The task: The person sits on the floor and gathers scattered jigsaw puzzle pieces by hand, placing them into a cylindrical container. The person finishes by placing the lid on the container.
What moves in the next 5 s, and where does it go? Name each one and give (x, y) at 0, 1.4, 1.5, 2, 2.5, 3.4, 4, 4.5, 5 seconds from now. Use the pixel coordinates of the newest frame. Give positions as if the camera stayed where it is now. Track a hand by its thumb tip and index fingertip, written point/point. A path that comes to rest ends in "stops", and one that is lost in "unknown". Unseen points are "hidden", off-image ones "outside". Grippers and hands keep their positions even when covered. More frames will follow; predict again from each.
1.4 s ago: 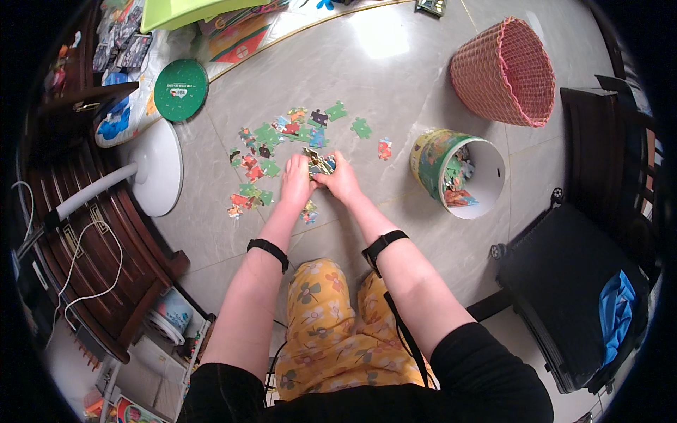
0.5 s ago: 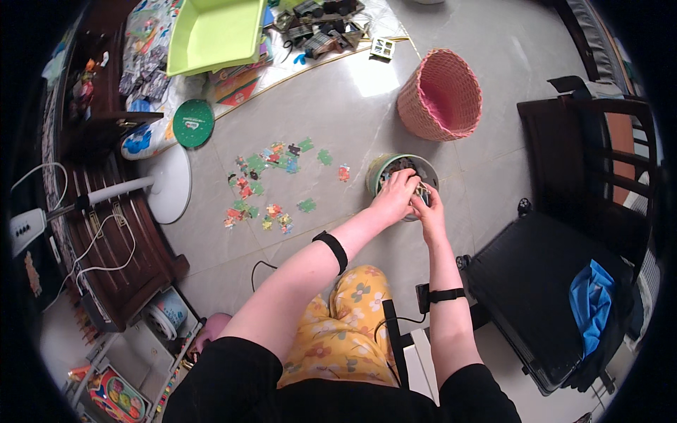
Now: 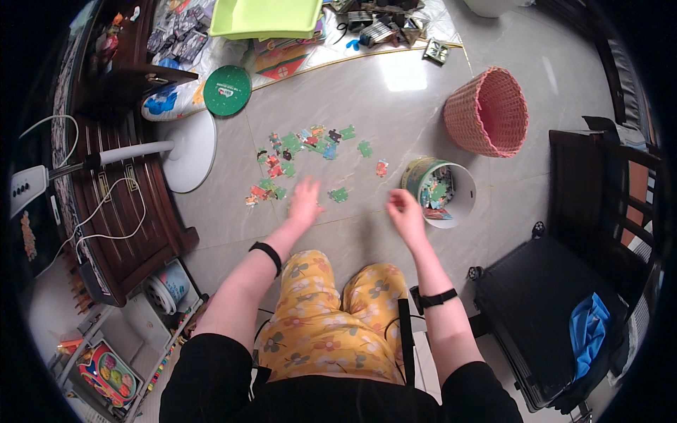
bunch of jigsaw puzzle pieces: (267, 191) (293, 198) (298, 199) (303, 201) (314, 196) (444, 198) hidden hidden hidden
small bunch of jigsaw puzzle pieces: hidden hidden hidden hidden hidden (304, 204) (305, 204) (309, 207) (275, 209)
left hand: (321, 212)/(318, 182) (292, 212)/(284, 187) (299, 214)/(291, 189) (299, 210)/(298, 194) (309, 200)/(312, 189) (429, 203)/(444, 187) (298, 218)/(299, 192) (308, 211)/(309, 200) (280, 216)/(273, 210)
right hand: (387, 205)/(391, 193) (315, 205)/(312, 191) (317, 211)/(316, 190) (320, 203)/(317, 193) (320, 197)/(319, 188) (440, 205)/(454, 189) (327, 222)/(329, 197) (323, 215)/(324, 203) (318, 218)/(322, 208)

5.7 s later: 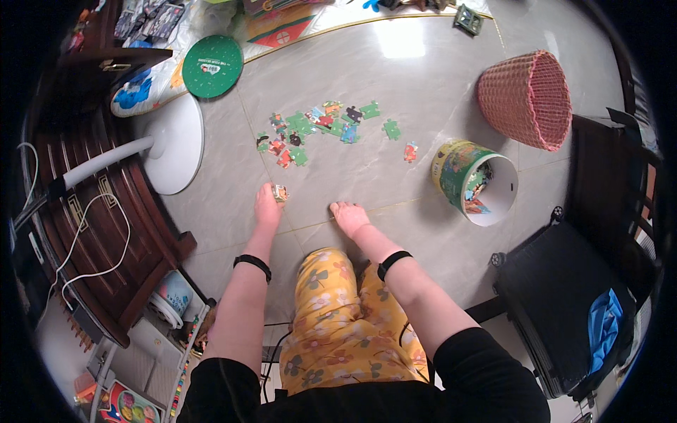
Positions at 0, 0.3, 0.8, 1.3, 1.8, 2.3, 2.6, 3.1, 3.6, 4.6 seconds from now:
green and yellow cylindrical container: (475, 182) (475, 182) (475, 182) (452, 172) (416, 214) (315, 223) (299, 216) (326, 214) (332, 215) (332, 215)
small bunch of jigsaw puzzle pieces: (279, 194) (289, 192) (442, 208) hidden hidden hidden hidden hidden hidden hidden
small bunch of jigsaw puzzle pieces: (334, 208) (361, 206) (498, 206) hidden hidden hidden hidden hidden hidden hidden
left hand: (281, 201)/(274, 189) (286, 200)/(281, 187) (419, 203)/(416, 196) (440, 207)/(433, 182) (394, 243)/(363, 204) (279, 228)/(283, 209) (261, 218)/(263, 193) (290, 218)/(292, 193) (281, 186)/(261, 159) (300, 158)/(299, 114)
right hand: (337, 216)/(338, 210) (354, 209)/(364, 204) (479, 200)/(487, 196) (458, 198)/(456, 192) (443, 233)/(440, 222) (359, 222)/(365, 206) (383, 191)/(394, 179) (404, 155)/(425, 157) (385, 153)/(395, 150) (323, 153)/(326, 105)

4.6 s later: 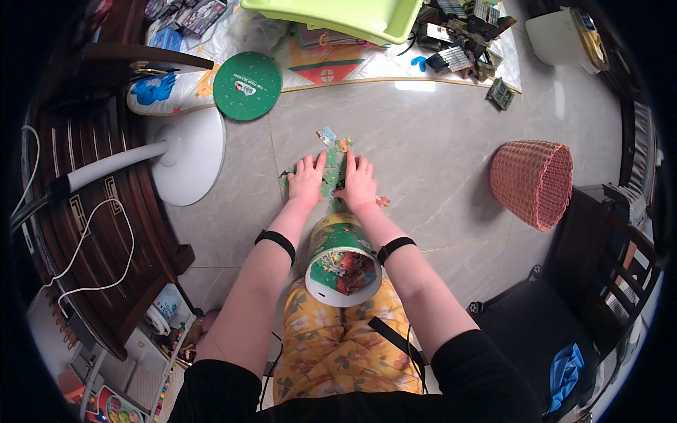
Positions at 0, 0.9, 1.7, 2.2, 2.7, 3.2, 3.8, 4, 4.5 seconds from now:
bunch of mostly green jigsaw pieces: (332, 171) (327, 181) (333, 182) (346, 229) hidden hidden hidden hidden hidden
left hand: (315, 196)/(322, 153) (314, 207)/(312, 163) (325, 193)/(328, 167) (337, 237)/(340, 212) (320, 239)/(318, 217) (288, 198)/(285, 184) (326, 201)/(333, 186) stops
right hand: (339, 196)/(352, 151) (346, 204)/(346, 160) (331, 194)/(333, 168) (348, 242)/(351, 221) (379, 225)/(382, 205) (377, 212)/(382, 203) (351, 208)/(346, 180) (348, 207)/(348, 178) (347, 205)/(346, 187)

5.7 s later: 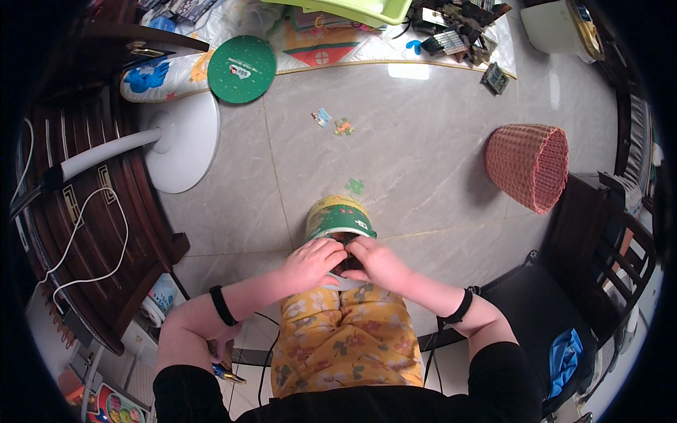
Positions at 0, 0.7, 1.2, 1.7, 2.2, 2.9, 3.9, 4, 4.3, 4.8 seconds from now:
green and yellow cylindrical container: (341, 241) (341, 241) (341, 241) (341, 241) (341, 241) (339, 244) (323, 192) (324, 191) (324, 189) (331, 182)
round green lid: (241, 70) (241, 70) (241, 70) (241, 70) (241, 70) (243, 69) (323, 208) (324, 207) (324, 204) (330, 194)
light blue jigsaw piece: (322, 116) (324, 120) (307, 144) (319, 221) hidden hidden hidden hidden hidden hidden
orange and green jigsaw piece: (343, 127) (343, 127) (342, 127) (339, 134) (346, 152) hidden hidden hidden hidden hidden
left hand: (338, 274)/(343, 259) (307, 130)/(322, 113) (304, 150)/(306, 141) (322, 225)/(313, 221) (277, 172)/(271, 159) (236, 83)/(227, 83) (291, 199)/(282, 185) (292, 197)/(283, 183) (295, 187)/(285, 173) (300, 178)/(293, 167)
right hand: (347, 271)/(349, 250) (352, 189)/(351, 181) (351, 140)/(351, 123) (342, 147)/(343, 129) (343, 162)/(350, 146) (356, 234)/(350, 212) (359, 202)/(368, 187) (356, 204)/(368, 188) (352, 201)/(364, 189) (363, 185)/(372, 169)

